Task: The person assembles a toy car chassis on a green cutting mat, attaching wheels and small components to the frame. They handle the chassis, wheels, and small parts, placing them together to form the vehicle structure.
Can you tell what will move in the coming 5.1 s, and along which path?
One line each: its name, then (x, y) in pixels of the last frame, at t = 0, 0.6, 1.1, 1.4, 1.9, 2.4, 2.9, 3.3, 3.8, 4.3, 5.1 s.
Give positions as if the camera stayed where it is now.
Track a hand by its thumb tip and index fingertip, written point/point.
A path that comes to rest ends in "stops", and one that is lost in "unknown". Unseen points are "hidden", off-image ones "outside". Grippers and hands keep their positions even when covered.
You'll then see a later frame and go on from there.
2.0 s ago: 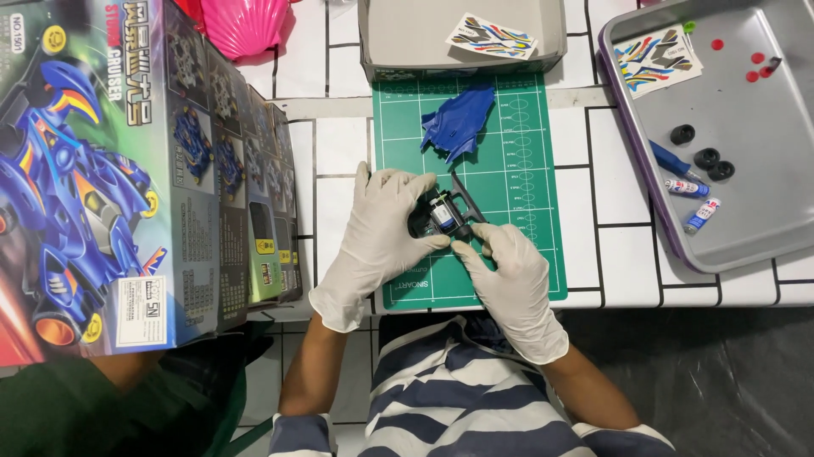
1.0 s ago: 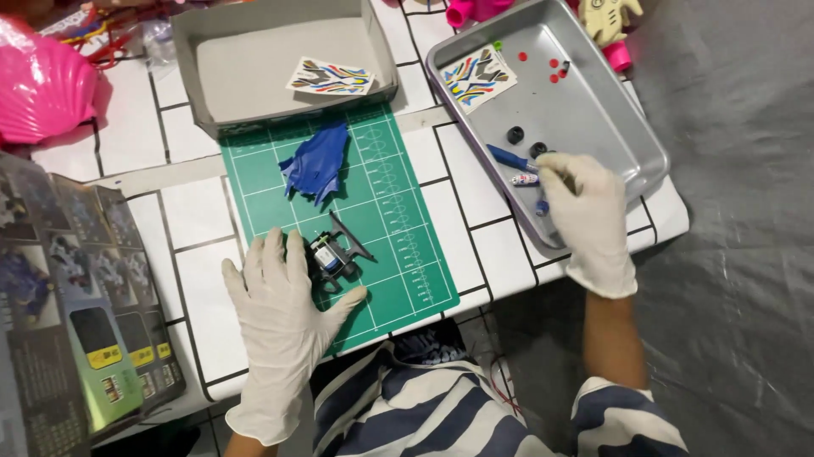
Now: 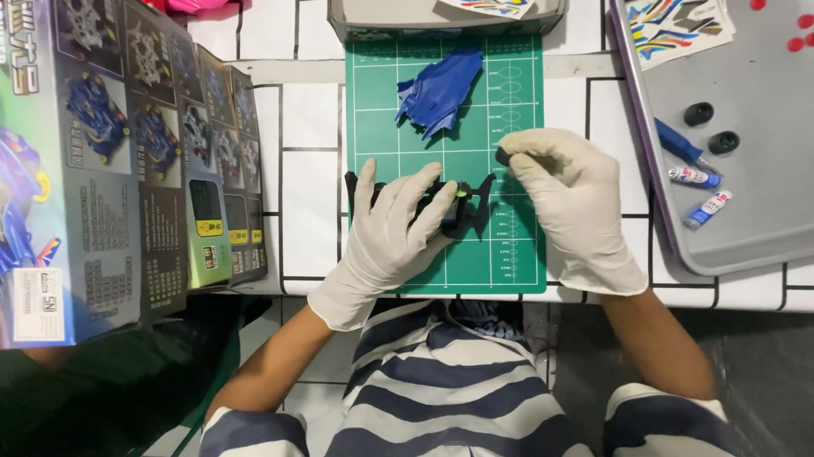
black toy car chassis: (426, 207) (415, 204) (414, 205) (416, 204) (420, 199) (414, 199) (409, 203) (405, 204) (409, 201) (425, 195) (432, 201)
black toy wheel: (506, 155) (453, 170) (452, 174) (450, 174) (450, 168) (435, 163) (432, 168) (427, 168) (433, 168) (451, 170) (456, 169)
black toy wheel: (724, 142) (724, 142) (724, 142) (724, 142) (724, 142) (724, 142) (724, 142) (724, 142) (724, 142) (724, 142) (757, 119)
left hand: (462, 215)/(453, 184) (451, 212)/(441, 178) (451, 210)/(440, 178) (452, 212)/(439, 177) (453, 221)/(434, 167) (430, 240)/(411, 169) (428, 231)/(406, 189) (422, 228)/(401, 193) (422, 229)/(407, 187) (440, 235)/(416, 168) (411, 225)/(382, 165)
right hand: (507, 157)/(506, 140) (454, 163)/(447, 157) (454, 172)/(448, 159) (451, 175)/(444, 166) (455, 173)/(446, 157) (422, 244)/(426, 144) (421, 220)/(417, 155) (420, 218)/(414, 159) (427, 229)/(421, 155) (516, 196)/(579, 90) (760, 132)/(737, 123)

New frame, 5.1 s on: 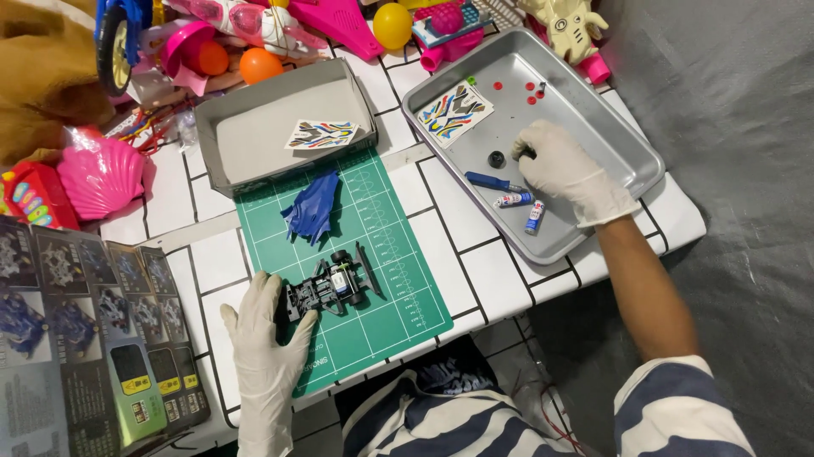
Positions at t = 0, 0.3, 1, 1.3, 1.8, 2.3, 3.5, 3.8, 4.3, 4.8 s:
black toy car chassis: (326, 289) (324, 290) (318, 292) (315, 294) (296, 299) stops
black toy wheel: (340, 258) (339, 258) (332, 259) (329, 260) (320, 264) stops
black toy wheel: (527, 151) hidden hidden hidden (404, 244) (365, 270) (354, 311) (373, 313) (380, 312) (372, 308)
thin metal axle: hidden hidden hidden hidden hidden hidden (343, 328) (360, 331) (365, 328) (356, 324)
small green gear: (471, 81) (471, 81) (487, 67) (496, 60) (464, 134) stops
left hand: (316, 315)/(274, 276) (317, 317)/(271, 278) (307, 320)/(263, 282) (310, 324)/(261, 284) (339, 315)/(322, 303) (324, 308)/(318, 297) (339, 342)/(338, 335) (349, 346)/(350, 339) (339, 349)/(351, 348) (329, 345)/(344, 346)
right hand: (529, 159)/(515, 158) (523, 72)/(521, 101) (482, 84)/(483, 84) (518, 78)/(520, 75) (381, 252)/(372, 244) (354, 278)/(347, 264) (357, 321)/(353, 304) (376, 322)/(370, 312) (385, 328)/(382, 308) (367, 319)/(375, 304)

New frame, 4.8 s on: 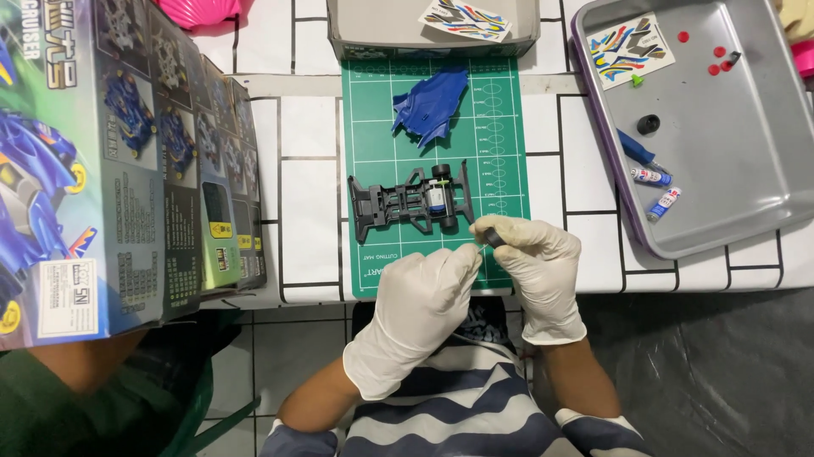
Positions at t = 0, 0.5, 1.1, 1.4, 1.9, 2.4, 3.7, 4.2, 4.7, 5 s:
black toy car chassis: (410, 203) (407, 199) (407, 193) (421, 198) (426, 212) (434, 217) (552, 206) (657, 217) (662, 216) (627, 204)
black toy wheel: (441, 171) (440, 170) (434, 212) (437, 228) (441, 245) (449, 248) hidden hidden hidden hidden
black toy wheel: (492, 237) (540, 192) (535, 201) (513, 198) (517, 201) (516, 209) (588, 175) (717, 200) (724, 202) (690, 189)
black toy wheel: (649, 124) (649, 124) (649, 124) (649, 124) (649, 124) (649, 124) (649, 124) (641, 119) (648, 108) (603, 127)
thin metal axle: (481, 249) (512, 194) (506, 197) (483, 194) (487, 198) (487, 205) hidden hidden hidden hidden
left hand: (453, 261)/(466, 267) (385, 224)/(346, 210) (391, 176)/(371, 148) (422, 172)/(406, 151) (431, 181)/(418, 160) (442, 193)/(423, 171) (564, 215)/(541, 181) (634, 130)/(638, 118) (646, 116)/(650, 112) (616, 138)/(613, 129)
right hand: (490, 247)/(499, 235) (536, 193)/(549, 172) (528, 205)/(540, 181) (500, 205)/(515, 181) (506, 206)/(519, 186) (501, 216)/(516, 195) (544, 206)/(591, 175) (675, 228)/(713, 200) (681, 223)/(720, 200) (640, 210)/(687, 189)

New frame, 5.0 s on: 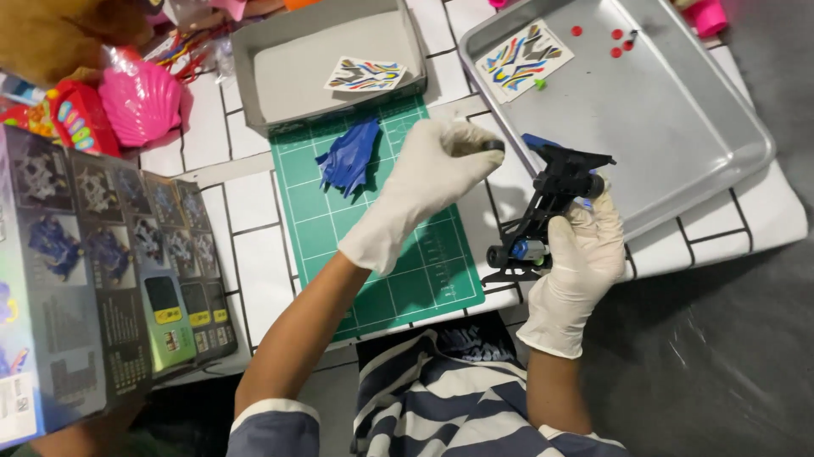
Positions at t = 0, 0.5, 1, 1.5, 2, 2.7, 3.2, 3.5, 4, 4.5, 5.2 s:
black toy car chassis: (544, 211) (411, 219) (403, 233) (400, 237) (403, 236) (392, 238) (391, 238) (380, 235) (352, 223) (352, 237) (359, 238)
black toy wheel: (594, 185) (441, 186) (429, 199) (428, 202) (431, 205) (418, 207) (415, 201) (404, 201) (374, 195) (371, 203) (376, 206)
black toy wheel: (492, 149) (354, 219) (346, 221) (342, 222) (342, 223) (342, 223) (346, 228) (343, 228) (325, 248) (325, 272) (335, 272)
thin metal axle: hidden (409, 196) (399, 209) (397, 211) (398, 213) hidden hidden hidden hidden hidden hidden
left hand: (500, 157)/(502, 148) (350, 217)/(353, 201) (353, 227)/(350, 215) (356, 228)/(349, 215) (357, 227)/(350, 214) (360, 230)/(345, 219) (354, 236)/(347, 227) (384, 266)/(356, 221) (386, 238)/(358, 224) (333, 238)/(348, 235) (355, 243)/(343, 240)
right hand: (553, 216)/(594, 186) (419, 222)/(447, 184) (410, 232)/(436, 196) (408, 232)/(435, 199) (410, 234)/(438, 201) (401, 236)/(421, 204) (399, 232)/(417, 197) (394, 232)/(410, 195) (304, 278)/(366, 169) (295, 258)/(343, 181) (306, 250)/(332, 193)

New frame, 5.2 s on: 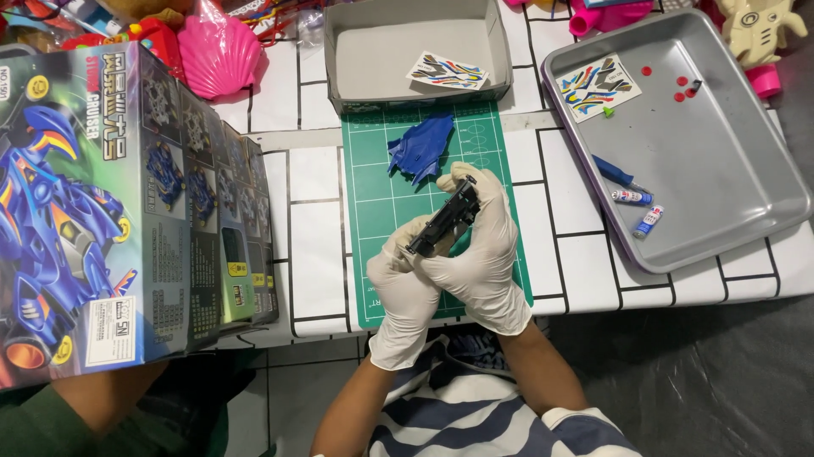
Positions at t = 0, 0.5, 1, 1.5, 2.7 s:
black toy car chassis: (444, 220) (405, 204) (433, 213) (400, 238) (391, 244)
black toy wheel: hidden (449, 196) (477, 195) (430, 208) (419, 215)
black toy wheel: (468, 192) (363, 222) (396, 232) (372, 269) (365, 271)
black toy wheel: (420, 249) (391, 169) (409, 175) (363, 219) (357, 222)
blue toy car body shell: (421, 149) (421, 149) (421, 149) (421, 149) (489, 154)
left hand: (423, 227)/(411, 223) (422, 218)/(378, 199) (421, 241)/(397, 212) (352, 252)/(365, 230) (342, 261)/(345, 225)
right hand: (408, 220)/(454, 167) (417, 235)/(473, 156) (482, 216)/(504, 169) (473, 177)/(463, 144) (535, 160)/(514, 121)

